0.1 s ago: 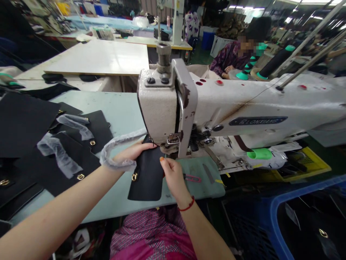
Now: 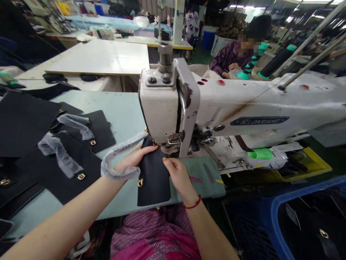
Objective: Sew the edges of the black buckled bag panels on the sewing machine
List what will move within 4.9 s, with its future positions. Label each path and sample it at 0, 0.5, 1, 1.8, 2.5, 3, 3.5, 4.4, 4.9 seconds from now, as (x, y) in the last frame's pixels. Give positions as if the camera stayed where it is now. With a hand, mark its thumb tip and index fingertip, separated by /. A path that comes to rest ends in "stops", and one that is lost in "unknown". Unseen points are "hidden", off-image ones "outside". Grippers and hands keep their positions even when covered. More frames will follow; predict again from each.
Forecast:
black buckled bag panel with plastic-wrapped handle: (152, 173) (156, 175) (156, 172) (154, 166) (157, 161) (159, 163) (160, 164) (157, 158) (157, 161)
left hand: (157, 149)/(160, 148) (158, 152)/(160, 152) (158, 155)/(160, 155) (157, 150)/(159, 150) (159, 153)/(161, 150) (161, 156)/(160, 151) (162, 159)/(164, 153) (162, 154)/(162, 149) unknown
right hand: (164, 159)/(170, 171) (166, 159)/(171, 171) (165, 161)/(170, 173) (164, 157)/(168, 169) (169, 159)/(170, 168) (176, 154)/(178, 160) (176, 154)/(178, 160) (176, 153)/(176, 158) (170, 156)/(171, 168)

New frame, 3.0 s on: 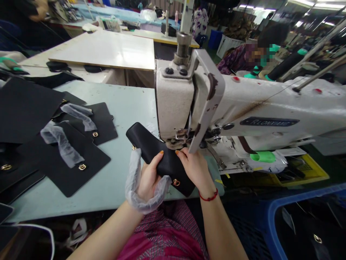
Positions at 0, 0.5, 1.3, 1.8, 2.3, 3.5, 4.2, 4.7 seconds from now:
black buckled bag panel with plastic-wrapped handle: (161, 159) (162, 160) (160, 154) (160, 157) (153, 156) stops
right hand: (179, 152)/(180, 157) (179, 151)/(180, 157) (178, 151)/(178, 155) (173, 153)/(173, 164) (169, 167)/(162, 166) (173, 167)/(167, 183) (173, 169)/(170, 182) (173, 165)/(170, 177)

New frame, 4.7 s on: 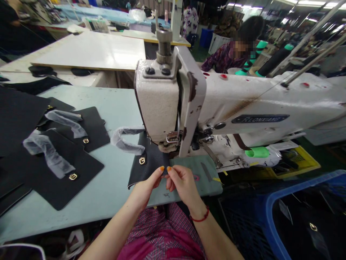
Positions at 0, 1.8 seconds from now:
black buckled bag panel with plastic-wrapped handle: (149, 159) (135, 161)
left hand: (161, 168)/(160, 181) (160, 158)/(166, 159)
right hand: (168, 167)/(166, 180) (167, 176)/(161, 180)

